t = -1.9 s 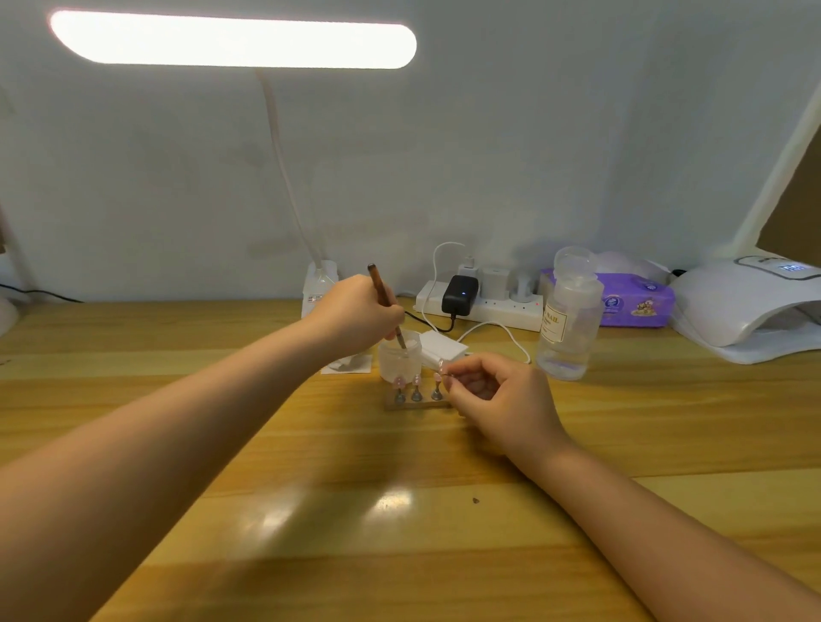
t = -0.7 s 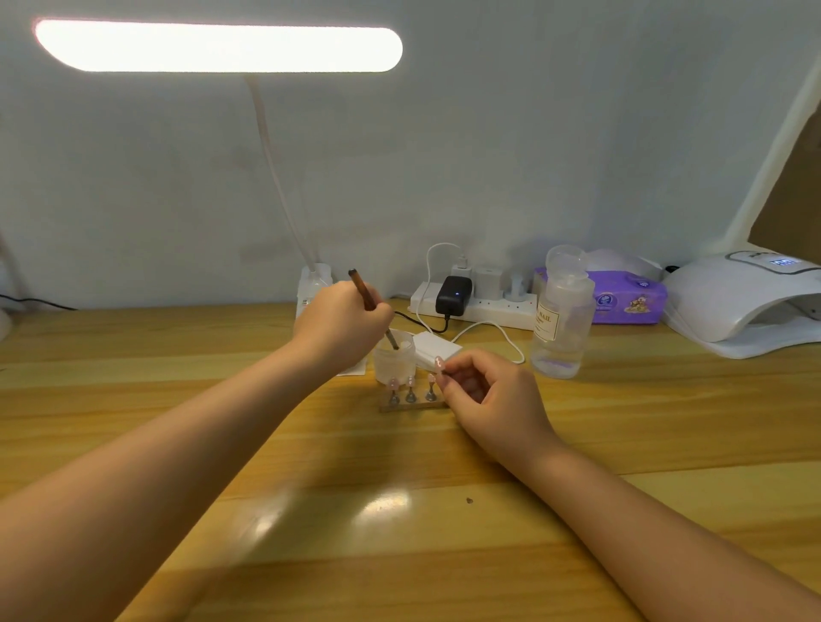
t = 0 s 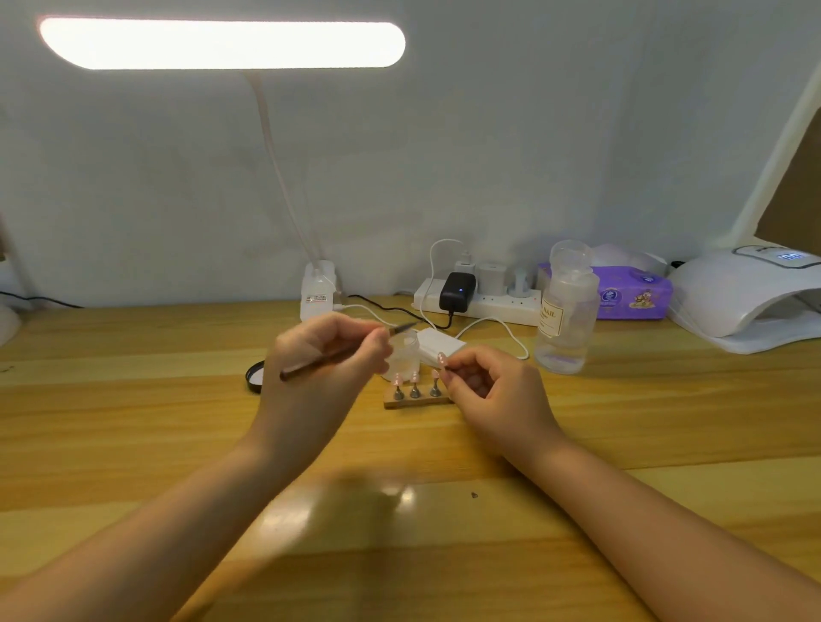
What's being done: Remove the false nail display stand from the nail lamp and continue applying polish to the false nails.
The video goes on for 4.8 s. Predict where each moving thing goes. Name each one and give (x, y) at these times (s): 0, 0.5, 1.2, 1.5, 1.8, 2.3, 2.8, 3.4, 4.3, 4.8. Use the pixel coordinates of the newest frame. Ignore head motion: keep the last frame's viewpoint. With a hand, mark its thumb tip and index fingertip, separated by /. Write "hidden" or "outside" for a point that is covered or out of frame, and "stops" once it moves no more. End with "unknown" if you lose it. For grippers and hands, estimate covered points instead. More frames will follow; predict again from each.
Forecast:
brown-handled nail brush: (348, 351) (365, 414) (362, 415) (364, 416) (360, 408) (362, 414) (365, 418) (363, 421) (373, 423) (365, 425)
left hand: (382, 337)/(387, 337) (397, 390)/(410, 378) (391, 388)/(405, 382) (394, 393)/(410, 388) (392, 385)/(403, 378) (390, 394)/(409, 383) (391, 395)/(410, 386) (391, 397)/(408, 388) (401, 400)/(419, 390) (393, 402)/(412, 400)

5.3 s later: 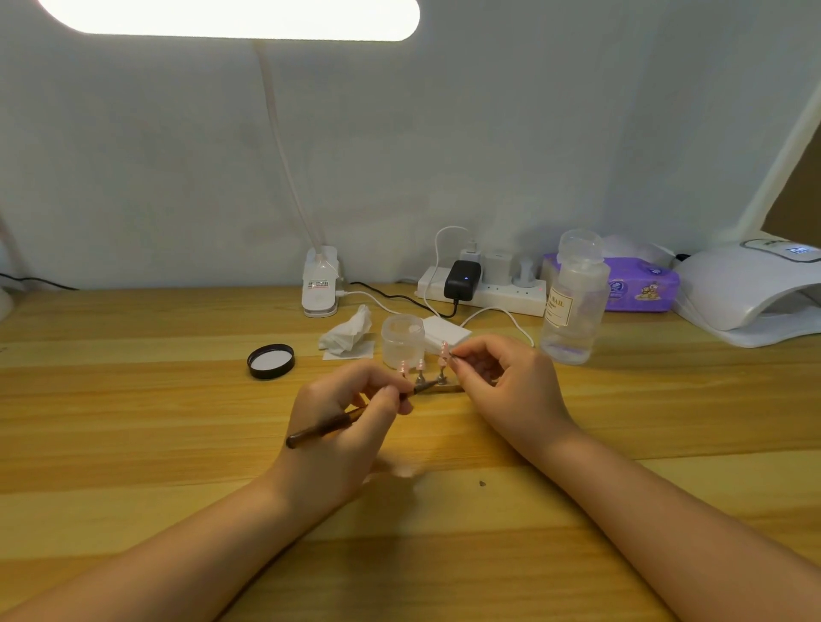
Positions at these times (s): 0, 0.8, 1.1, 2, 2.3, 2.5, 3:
brown-handled nail brush: (363, 412) (359, 384) (364, 387) (367, 389) (362, 397) (373, 391) (379, 404)
left hand: (398, 385)/(418, 384) (389, 362)/(403, 358) (389, 370)/(408, 358) (393, 370)/(412, 356) (391, 372)/(411, 366) (397, 373)/(416, 354) (408, 381)/(420, 364)

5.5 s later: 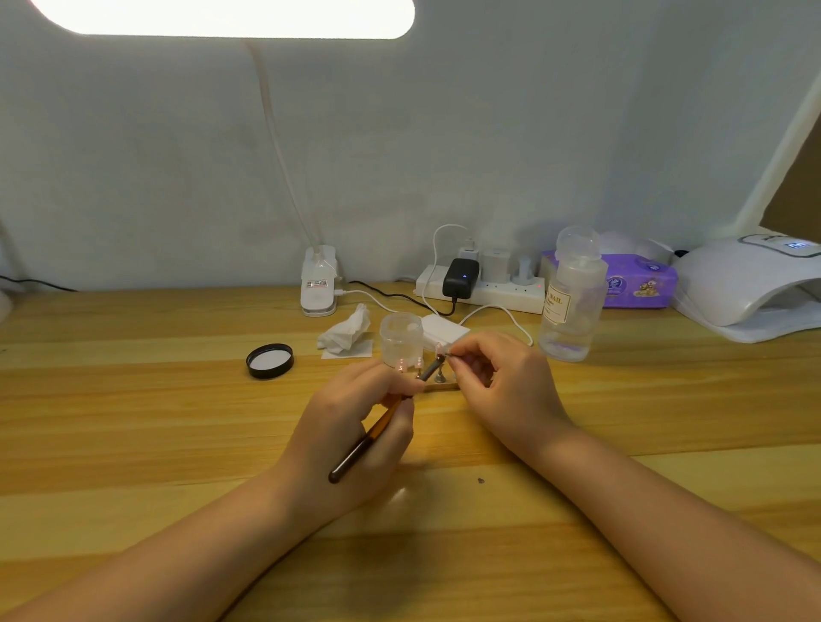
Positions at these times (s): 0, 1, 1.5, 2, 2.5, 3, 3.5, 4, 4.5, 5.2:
brown-handled nail brush: (387, 417) (372, 411) (366, 397) (363, 388) (369, 387) (370, 403) (372, 407) (371, 400) (372, 402) (370, 391)
left hand: (415, 397)/(427, 388) (400, 385)/(415, 379) (394, 377)/(416, 370) (392, 368)/(408, 359) (392, 370)/(411, 357) (395, 376)/(417, 365) (398, 380)/(420, 373) (392, 374)/(418, 367) (397, 378)/(422, 371) (394, 372)/(415, 355)

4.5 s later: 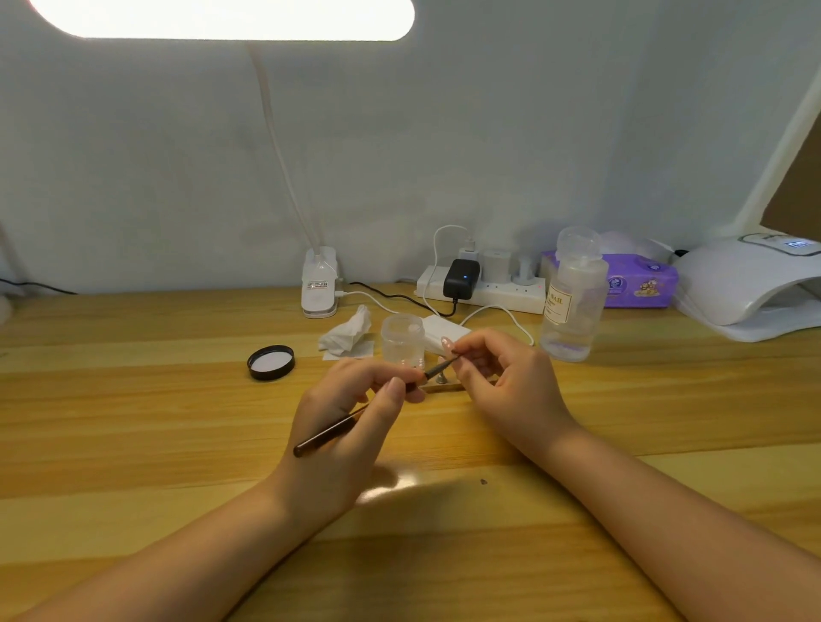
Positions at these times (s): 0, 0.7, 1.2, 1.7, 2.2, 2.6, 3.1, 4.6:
brown-handled nail brush: (375, 404) (372, 393) (376, 391) (379, 391) (381, 397) (382, 397) (387, 398) (363, 371)
pink false nail on small metal holder: (448, 345) (445, 347) (447, 346) (448, 345) (449, 345) (449, 346) (449, 346) (447, 320)
left hand: (399, 380)/(423, 372) (396, 374)/(416, 357) (402, 378)/(418, 356) (410, 380)/(419, 358) (410, 384)/(423, 351) (407, 381)/(422, 357) (414, 384)/(428, 359) (386, 350)/(405, 317)
right hand: (454, 359)/(445, 347) (451, 358)/(445, 346) (454, 357)/(447, 346) (454, 355)/(447, 345) (455, 354)/(449, 346) (455, 355)/(448, 345) (457, 354)/(450, 345) (450, 333)/(445, 319)

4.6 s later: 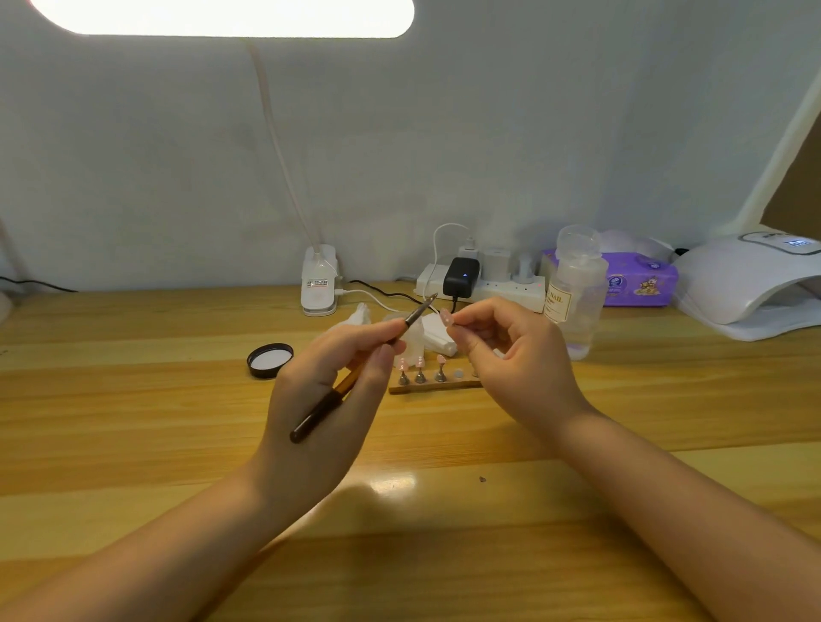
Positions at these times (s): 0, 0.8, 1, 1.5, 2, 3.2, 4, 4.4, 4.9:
brown-handled nail brush: (362, 368) (359, 384) (372, 378) (370, 406) (360, 393) (368, 404) (365, 398) (371, 398) (366, 390)
pink false nail on small metal holder: (446, 318) (448, 318) (445, 322) (451, 331) (444, 341) (444, 343) (448, 338) (448, 335) (446, 321)
left hand: (385, 347)/(404, 314) (387, 358)/(413, 343) (398, 360)/(419, 333) (398, 365)/(405, 400) (383, 370)/(410, 359) (393, 383)/(414, 368) (391, 377)/(413, 360) (397, 378)/(419, 356) (389, 369)/(414, 350)
right hand: (449, 331)/(444, 317) (455, 326)/(449, 312) (454, 328)/(448, 315) (456, 341)/(450, 327) (446, 355)/(440, 344) (451, 354)/(445, 343) (452, 348)/(448, 335) (453, 342)/(450, 328) (454, 330)/(449, 313)

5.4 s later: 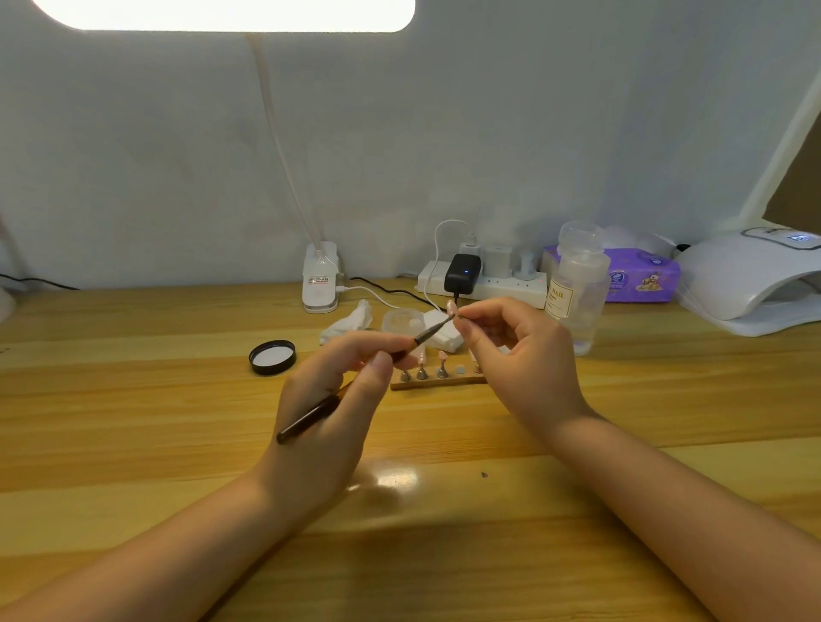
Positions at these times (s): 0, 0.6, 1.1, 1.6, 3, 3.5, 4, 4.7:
pink false nail on small metal holder: (453, 310) (455, 312) (451, 312) (451, 313) (450, 320) (472, 306) (465, 339) (464, 360)
left hand: (395, 345)/(409, 341) (388, 361)/(414, 342) (389, 359)/(412, 333) (390, 354)/(407, 321) (400, 351)/(419, 352) (382, 365)/(409, 347) (368, 360)/(391, 339) (379, 364)/(399, 344)
right hand: (459, 321)/(455, 306) (454, 325)/(450, 308) (452, 326)/(449, 310) (453, 327)/(449, 313) (456, 329)/(449, 315) (472, 320)/(471, 311) (462, 342)/(462, 351) (460, 359)/(478, 380)

